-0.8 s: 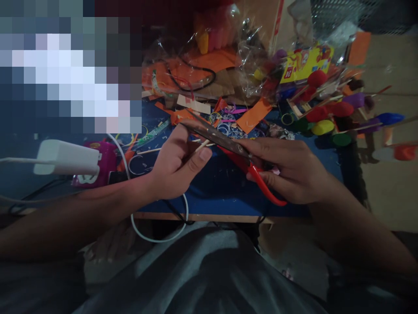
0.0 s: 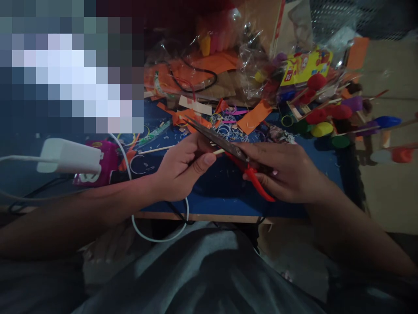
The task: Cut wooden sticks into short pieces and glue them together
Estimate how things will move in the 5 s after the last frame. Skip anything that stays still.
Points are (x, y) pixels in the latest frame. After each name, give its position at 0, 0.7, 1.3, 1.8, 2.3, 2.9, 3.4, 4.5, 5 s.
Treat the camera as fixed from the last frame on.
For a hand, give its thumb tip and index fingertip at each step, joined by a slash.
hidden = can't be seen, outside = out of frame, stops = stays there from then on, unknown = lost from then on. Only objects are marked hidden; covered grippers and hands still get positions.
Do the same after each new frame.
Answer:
scissors with red and yellow handles: (236, 154) (237, 152) (237, 154) (238, 150) (237, 153) (243, 156) (256, 146) (265, 132) (298, 159)
bunch of short wooden sticks: (217, 153) (208, 145) (208, 146) (207, 140) (208, 143) (207, 143) (208, 140) (204, 129) (214, 151)
left hand: (220, 157)/(208, 162) (213, 146)/(202, 162) (215, 151)/(204, 163) (208, 139)/(203, 157) (210, 144)/(205, 164) (210, 145)/(204, 170) (204, 134)/(199, 164) (212, 129)/(211, 138) (213, 152)/(215, 151)
right hand: (249, 172)/(228, 146) (244, 179)/(229, 145) (246, 176)/(225, 146) (244, 171)/(228, 142) (244, 174)/(227, 146) (252, 177)/(228, 148) (249, 165)/(236, 138) (265, 142)/(262, 121) (303, 167)/(300, 150)

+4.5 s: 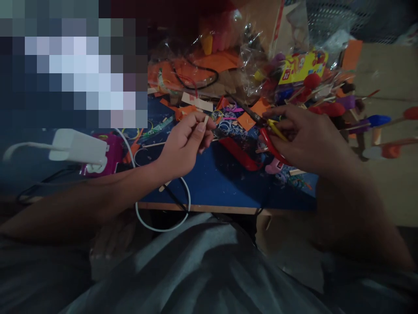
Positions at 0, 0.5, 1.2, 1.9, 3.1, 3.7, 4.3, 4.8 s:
scissors with red and yellow handles: (263, 125) (294, 151) (309, 159) hidden (311, 165) stops
bunch of short wooden sticks: (206, 122) (214, 146) (207, 138) hidden (219, 154) (220, 157) (219, 156) (217, 154)
red utility knife: (238, 153) (238, 153) (238, 153) (238, 153) (246, 132) (250, 131) stops
left hand: (213, 121)/(212, 131) (213, 146)/(215, 146) (203, 146)/(202, 150) (199, 143)/(202, 144) (207, 155)/(219, 148) (208, 157)/(213, 156) stops
right hand: (263, 136)/(260, 118) (298, 161)/(296, 146) (320, 170)/(311, 154) unknown

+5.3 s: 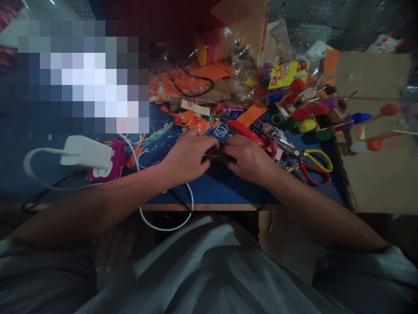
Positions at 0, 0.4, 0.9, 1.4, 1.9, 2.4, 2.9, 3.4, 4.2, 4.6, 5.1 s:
bunch of short wooden sticks: (217, 155) (218, 156) (219, 155) (221, 151) (224, 147) (220, 153) (218, 156) (216, 156) (221, 152) (222, 157) (223, 156)
left hand: (208, 157)/(214, 153) (207, 157)/(215, 151) (208, 155)/(215, 151) (213, 153)/(216, 152) (221, 151)/(220, 151) (220, 156)/(217, 159) (218, 158)/(214, 161) (219, 160)/(216, 161) (231, 159)/(222, 161) (238, 169)/(224, 167) (236, 162)/(221, 161)
right hand: (220, 156)/(221, 161) (220, 156)/(220, 159) (221, 153)/(220, 158) (225, 150)/(221, 154) (222, 151)/(223, 148) (218, 157)/(218, 155) (219, 157)/(216, 157) (219, 158)/(218, 158) (217, 181)/(214, 136) (216, 182)/(212, 143) (215, 180)/(215, 139)

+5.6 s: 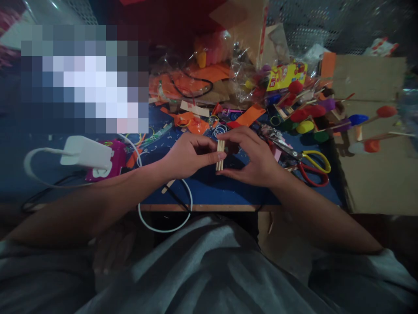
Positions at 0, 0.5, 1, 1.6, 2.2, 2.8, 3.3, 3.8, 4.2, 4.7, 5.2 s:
left hand: (235, 162)/(218, 160) (236, 160)/(217, 162) (236, 162)/(219, 164) (237, 168)/(221, 164) (233, 155)/(220, 146) (232, 157)/(218, 149) (232, 155)/(217, 149) (232, 157)/(219, 148) (226, 155)/(215, 121) (205, 169)/(223, 127) (205, 170)/(224, 129)
right hand: (214, 176)/(213, 139) (214, 172)/(212, 138) (214, 175)/(211, 141) (214, 172)/(212, 138) (213, 173)/(211, 139) (212, 174)/(209, 140) (215, 169)/(210, 138) (214, 170)/(211, 139) (217, 165)/(214, 136) (219, 171)/(215, 148) (216, 171)/(214, 146)

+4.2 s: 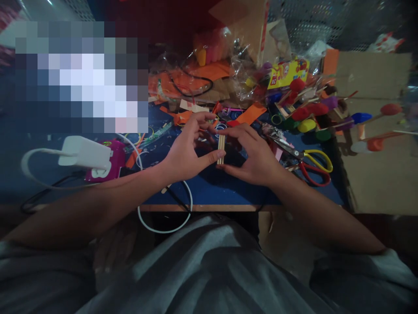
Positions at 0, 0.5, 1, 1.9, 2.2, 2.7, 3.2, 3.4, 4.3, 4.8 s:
bunch of short wooden sticks: (221, 149) (219, 157) stops
pink hot glue gun: (278, 148) (278, 148) (278, 148) (278, 148) (278, 148) (278, 148) (278, 148) (278, 148) (279, 151) (302, 136)
left hand: (226, 154)/(215, 120) (205, 169)/(223, 126) (205, 170)/(224, 128) (210, 169)/(221, 129) (212, 170)/(221, 130) (217, 170)/(221, 133) (216, 170)/(223, 133) (216, 170)/(221, 131) (215, 166)/(220, 129) (214, 165)/(219, 127)
right hand: (217, 165)/(214, 136) (219, 170)/(215, 147) (216, 170)/(214, 145) (223, 166)/(218, 146) (231, 149)/(225, 140) (292, 120)/(277, 118) (287, 148)/(290, 138) (291, 153)/(290, 142) (273, 145)/(284, 148) (293, 131)/(307, 125)

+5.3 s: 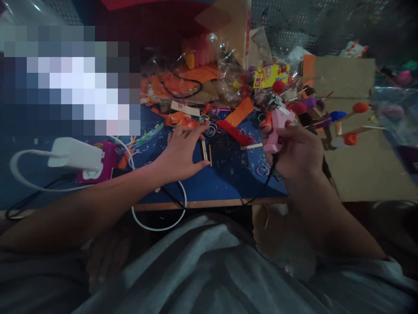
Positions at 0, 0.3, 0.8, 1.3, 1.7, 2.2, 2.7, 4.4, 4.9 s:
short wooden stick: (203, 150) (203, 150) (203, 150) (207, 147) (202, 123) (202, 129) (210, 146) (201, 126) (200, 128)
pink hot glue gun: (278, 125) (259, 96) (256, 110) (258, 124) (260, 128) (256, 129) (256, 127) hidden (251, 140)
left hand: (205, 162)/(208, 127) (206, 163)/(206, 131) (208, 166)/(208, 130) (210, 161)/(204, 136) (211, 148)/(198, 107) (204, 172)/(196, 107) (213, 184)/(212, 129) (205, 158)/(197, 110) (203, 166)/(194, 108)
right hand: (272, 127)/(276, 122) (254, 123)/(256, 100) (245, 121)/(244, 117) (242, 128)/(242, 136) (238, 140)/(246, 140) (240, 142)/(244, 148) (247, 139)/(245, 146) unknown

